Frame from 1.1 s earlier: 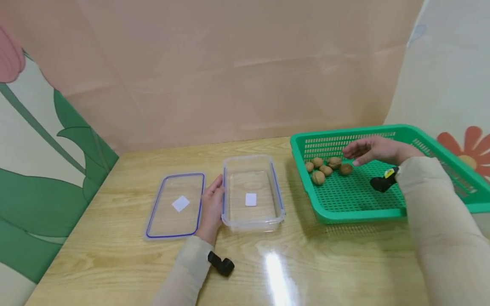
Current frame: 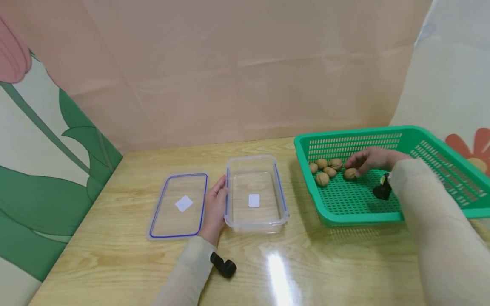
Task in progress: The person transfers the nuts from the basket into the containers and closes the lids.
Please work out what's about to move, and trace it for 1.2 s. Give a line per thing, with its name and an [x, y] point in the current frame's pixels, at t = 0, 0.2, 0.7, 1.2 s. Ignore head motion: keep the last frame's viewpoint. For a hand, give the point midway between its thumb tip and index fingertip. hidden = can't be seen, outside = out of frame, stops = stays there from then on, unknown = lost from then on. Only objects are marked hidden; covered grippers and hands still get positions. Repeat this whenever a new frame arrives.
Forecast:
brown walnut: [351, 173] [351, 173] [353, 169] [353, 162]

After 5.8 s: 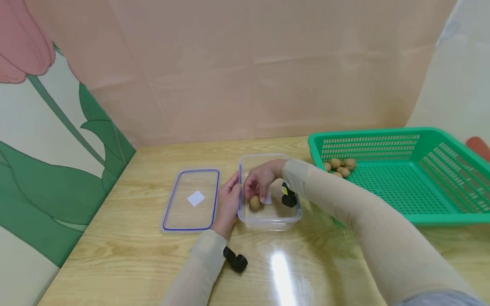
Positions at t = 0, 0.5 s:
right hand: [265, 200] [270, 179]

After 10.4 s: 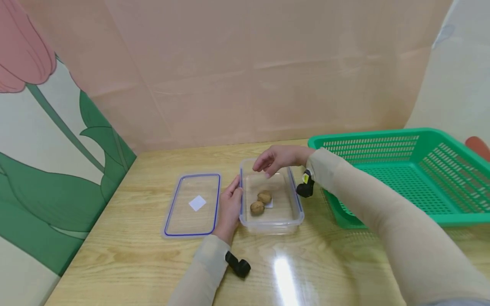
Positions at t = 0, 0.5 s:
right hand: [268, 173] [280, 165]

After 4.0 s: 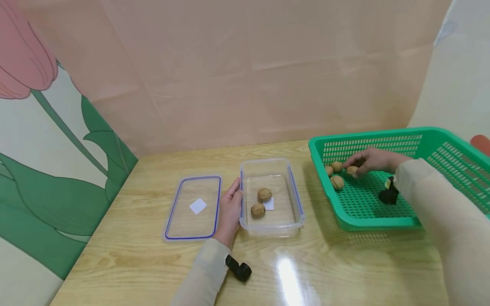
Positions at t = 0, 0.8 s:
brown walnut: [353, 171] [350, 161]
right hand: [358, 172] [357, 161]

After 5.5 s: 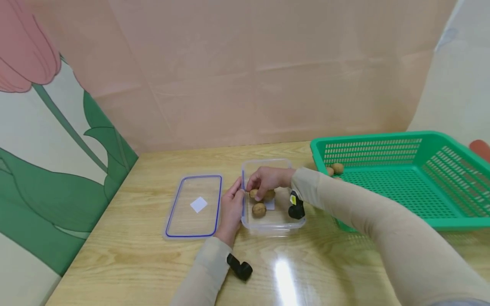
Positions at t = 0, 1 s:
right hand: [261, 195] [271, 165]

